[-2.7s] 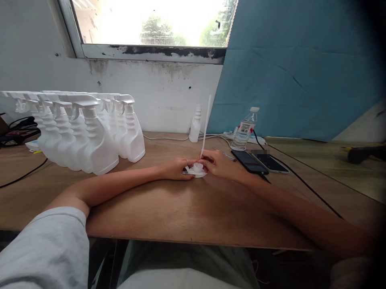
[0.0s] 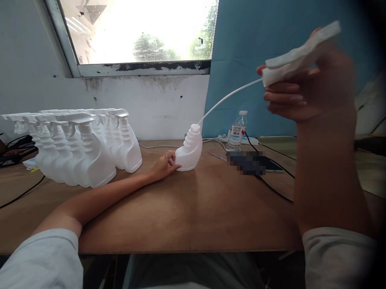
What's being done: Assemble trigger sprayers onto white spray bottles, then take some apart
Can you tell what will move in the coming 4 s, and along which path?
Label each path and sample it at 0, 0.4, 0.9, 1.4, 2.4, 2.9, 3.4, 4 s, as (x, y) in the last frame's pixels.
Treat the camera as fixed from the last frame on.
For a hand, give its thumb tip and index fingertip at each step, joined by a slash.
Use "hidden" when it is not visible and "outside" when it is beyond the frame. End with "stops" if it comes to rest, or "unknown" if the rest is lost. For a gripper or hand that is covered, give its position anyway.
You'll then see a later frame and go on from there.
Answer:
white trigger sprayer head: (299, 58) (229, 80) (193, 112) stops
thin white dip tube: (228, 96) (207, 109) hidden hidden hidden hidden hidden hidden
left hand: (180, 166)/(173, 161) (182, 170)/(174, 164) (183, 171)/(175, 165) (183, 171)/(175, 164) (194, 112)/(192, 113) stops
right hand: (310, 37)/(267, 80) (219, 98)/(221, 100) (191, 121)/(192, 122) (192, 118)/(188, 121) (192, 121)/(192, 123) (186, 123)/(194, 118) (192, 121)/(191, 124) (190, 121)/(193, 125)

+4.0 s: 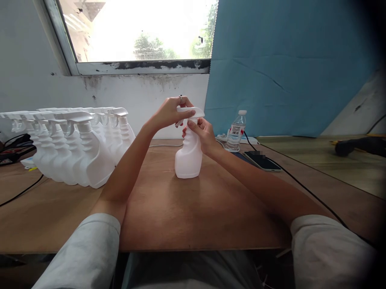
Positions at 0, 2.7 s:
white plastic spray bottle: (189, 155) (111, 165)
white trigger sprayer head: (192, 113) (96, 119)
left hand: (194, 113)/(191, 115) (192, 160)/(189, 158)
right hand: (190, 121)/(192, 125) (89, 135)/(117, 136)

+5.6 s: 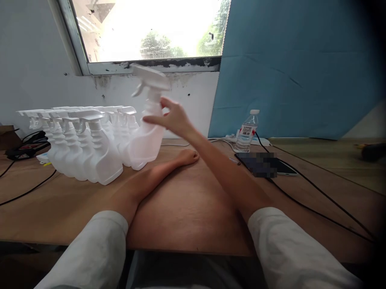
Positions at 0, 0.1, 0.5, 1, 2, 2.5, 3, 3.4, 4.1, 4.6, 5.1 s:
white plastic spray bottle: (147, 138) (167, 129) (205, 137) (201, 137) (204, 134) (185, 128) stops
white trigger sprayer head: (152, 81) (182, 75) (209, 103) (202, 107) (208, 99) (301, 43) (296, 39) (283, 40) (220, 91) (189, 144) (191, 145)
thin white dip tube: hidden hidden hidden hidden hidden (232, 81) (234, 86) (230, 94) (238, 120) hidden hidden
right hand: (145, 120)/(154, 113) (169, 111)/(176, 107) (201, 124)/(207, 117) (198, 114)/(204, 113) (204, 108)/(211, 97) (275, 63)/(314, 31) (273, 56)/(292, 35) (266, 56)/(278, 39) (218, 92)/(221, 91) (192, 141)/(193, 140) (203, 147)/(208, 149)

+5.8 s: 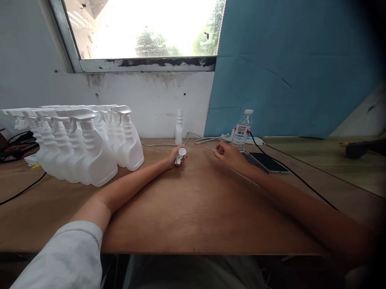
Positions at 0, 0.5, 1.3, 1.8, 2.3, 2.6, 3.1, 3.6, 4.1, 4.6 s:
white trigger sprayer head: (180, 156) (185, 158) (183, 158) (184, 160) (187, 159) (197, 155) (197, 161) stops
white plastic spray bottle: (133, 147) (133, 147) (133, 147) (133, 147) (133, 147) (133, 147) (133, 147) (133, 147) (136, 146) (184, 169)
white trigger sprayer head: (123, 110) (123, 110) (123, 110) (123, 110) (123, 110) (123, 110) (123, 110) (128, 110) (133, 109) (181, 116)
small dark-handled screwdriver: (214, 150) (208, 161) (204, 163) (209, 162) (211, 161) (216, 157) (223, 160) (224, 161) (224, 143) (203, 118)
left hand: (186, 143)/(184, 153) (189, 147)/(186, 156) (188, 146)/(184, 155) (191, 148)/(185, 156) (191, 146)/(188, 153) (196, 152)/(199, 153) (192, 157)/(198, 155) (152, 102)/(146, 96) (141, 114)/(138, 106) (184, 125)/(183, 103)
right hand: (216, 154)/(217, 152) (206, 162)/(212, 166) (206, 164)/(212, 171) (209, 158)/(218, 165) (210, 155)/(220, 161) (216, 153)/(227, 158) (220, 155)/(233, 157) (224, 157)/(232, 158) (222, 138)/(226, 141) (183, 133)/(189, 121)

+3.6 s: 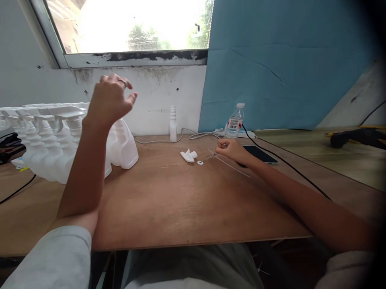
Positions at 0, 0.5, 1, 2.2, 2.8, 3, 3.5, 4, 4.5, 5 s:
white plastic spray bottle: (125, 147) (129, 144) (177, 165) (164, 137) (161, 132) (157, 130) (159, 126) (163, 125) stops
white trigger sprayer head: (118, 106) (123, 106) (171, 111) (206, 84) (243, 84) (292, 55) (326, 30) (301, 43) (251, 79) (197, 91)
thin white dip tube: hidden hidden hidden hidden (204, 98) (213, 83) (220, 72) (212, 84) (211, 122) (218, 117)
small dark-handled screwdriver: (215, 154) (215, 137) (191, 110) (225, 87) (268, 71) (310, 61) (341, 47) (320, 55) (275, 74) (220, 84)
left hand: (141, 98)/(135, 91) (131, 111)/(128, 103) (173, 120)/(172, 98) (160, 147)/(158, 135) (157, 136)/(165, 125) (155, 131)/(156, 123) (164, 128)/(156, 122) (167, 128)/(161, 125) (161, 115)/(158, 117) (206, 100)/(201, 93)
right hand: (216, 151)/(224, 152) (214, 132)/(218, 135) (173, 129)/(179, 116) (195, 112)/(209, 102) (224, 100)/(228, 82) (252, 82)/(268, 52) (273, 68)/(298, 44) (259, 77)/(291, 68) (236, 103)/(250, 92) (192, 111)/(208, 98)

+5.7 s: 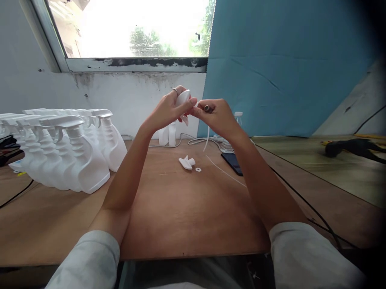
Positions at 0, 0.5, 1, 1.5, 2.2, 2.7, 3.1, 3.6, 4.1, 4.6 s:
white trigger sprayer head: (184, 100) (187, 106) (186, 116) (174, 167) (169, 169) (164, 166) (166, 168) (171, 171) (167, 169) (171, 173)
thin white dip tube: (208, 136) (206, 131) (202, 140) (205, 206) (242, 185) (233, 177) (225, 170) stops
small dark-handled screwdriver: (207, 108) (206, 112) (205, 119) (190, 163) (217, 147) (212, 156) (191, 172) (192, 179) (190, 176) (195, 179)
left hand: (197, 100)/(191, 103) (195, 102)/(191, 109) (191, 109)/(187, 117) (184, 160)/(178, 165) (174, 156)/(170, 164) (169, 153)/(166, 162) (172, 155)/(168, 163) (178, 161)/(172, 167) (174, 156)/(169, 164) (181, 163)/(174, 169)
right hand: (184, 108)/(210, 118) (185, 110)/(209, 119) (186, 116)/(209, 126) (176, 163)/(191, 174) (207, 145)/(217, 157) (216, 140)/(206, 150) (183, 171)/(180, 174) (185, 178)/(184, 181) (184, 175)/(177, 179) (187, 176)/(185, 184)

